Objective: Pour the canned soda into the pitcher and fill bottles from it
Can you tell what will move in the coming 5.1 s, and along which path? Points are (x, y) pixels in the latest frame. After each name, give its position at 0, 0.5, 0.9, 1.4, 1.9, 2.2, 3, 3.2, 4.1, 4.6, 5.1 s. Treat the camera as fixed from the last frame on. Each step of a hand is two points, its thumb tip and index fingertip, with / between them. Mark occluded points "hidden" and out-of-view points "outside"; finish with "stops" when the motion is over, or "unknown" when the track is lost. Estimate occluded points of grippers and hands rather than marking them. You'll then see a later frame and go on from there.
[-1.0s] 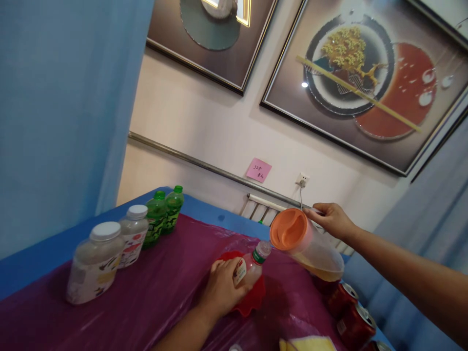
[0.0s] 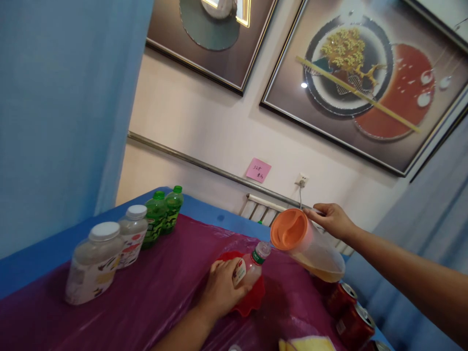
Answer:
clear pitcher with orange lid: (308, 245) (308, 245) (308, 246) (308, 246) (307, 246) (308, 247) (302, 253) (298, 260) (322, 268) stops
white bottle cap: (235, 348) (235, 348) (235, 348) (235, 348) (235, 348) (235, 348) (235, 348) (235, 348) (235, 348) outside hidden
left hand: (247, 288)/(244, 272) (248, 289)/(245, 270) (248, 289)/(244, 275) (248, 288)/(244, 275) (248, 288)/(244, 273) (248, 289)/(245, 272) (248, 287)/(243, 272) (247, 285)/(242, 267) (251, 276)/(244, 257) (249, 274)/(239, 253) (249, 274)/(240, 253)
right hand: (302, 211)/(322, 220) (303, 212)/(323, 220) (303, 212)/(321, 221) (303, 212)/(321, 222) (302, 213)/(322, 221) (302, 213)/(323, 222) (308, 218)/(323, 233) (316, 230)/(323, 249) (339, 282)/(335, 277) outside/(231, 344) outside

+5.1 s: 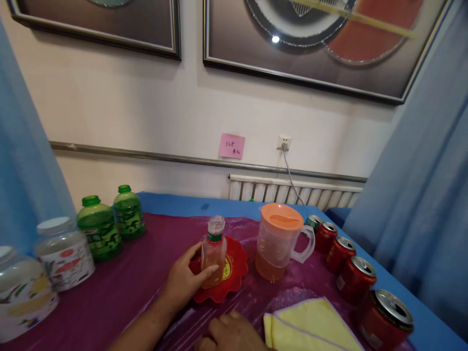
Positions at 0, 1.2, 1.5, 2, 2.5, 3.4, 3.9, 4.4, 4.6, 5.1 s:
clear bottle with green neck band: (214, 255) (214, 256) (215, 255) (219, 260) (219, 264) (219, 264) (219, 265) stops
white bottle cap: hidden hidden (213, 322) (238, 229) (236, 237) (237, 238) (237, 239) (238, 240) (239, 242) (241, 245)
left hand: (215, 264)/(208, 243) (216, 266)/(209, 245) (216, 266)/(210, 244) (218, 277)/(214, 248) (218, 277)/(218, 249) (218, 281)/(219, 252) (220, 280)/(218, 252) (219, 282)/(219, 251) (221, 283)/(220, 253) (224, 286)/(220, 254)
right hand: outside/(204, 349) outside outside/(196, 311) (235, 234)/(241, 229) (232, 245)/(234, 231) (234, 247)/(234, 231) (235, 248)/(233, 230) (234, 248)/(236, 231) (230, 250)/(237, 235) (228, 252)/(238, 237)

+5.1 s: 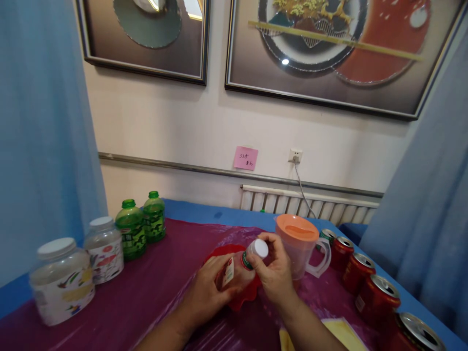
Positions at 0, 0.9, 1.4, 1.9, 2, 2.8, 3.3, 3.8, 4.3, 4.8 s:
clear bottle with green neck band: (239, 271) (239, 270) (238, 270) (238, 270) (238, 269) (237, 270) (237, 269) (255, 285) (370, 283) (317, 231)
white bottle cap: (260, 249) (260, 250) (255, 245) (256, 246) (253, 244) (255, 245) (255, 244) (275, 235) (380, 225) (326, 206)
left hand: (243, 289)/(238, 258) (242, 287)/(239, 256) (239, 284)/(237, 256) (239, 284)/(236, 255) (240, 284)/(236, 255) (237, 282)/(238, 255) (240, 283)/(237, 254) (231, 281)/(232, 250) (234, 267)/(233, 251) (230, 267)/(230, 253)
right hand: (249, 255)/(258, 241) (248, 259)/(261, 234) (253, 252)/(257, 238) (253, 254)/(260, 234) (255, 255)/(263, 232) (257, 254)/(258, 241) (249, 255)/(259, 233) (264, 244)/(267, 230) (370, 223)/(368, 226) (320, 207)/(323, 208)

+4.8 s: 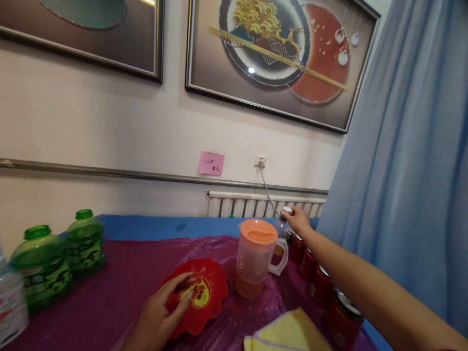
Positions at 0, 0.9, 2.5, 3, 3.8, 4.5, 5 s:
white-capped bottle with yellow-print label: outside outside (162, 250) (200, 282) stops
left hand: (191, 293)/(192, 276) (188, 299)/(193, 283) (193, 304)/(198, 295) (181, 299)/(191, 268) (185, 301)/(193, 271) (183, 299)/(191, 268) (181, 300)/(192, 268)
right hand: (282, 212)/(285, 213) (280, 215)/(282, 209) (190, 269)/(204, 249) (224, 284)/(229, 272) (230, 283)/(228, 270) (228, 283)/(229, 273) (227, 285)/(229, 270)

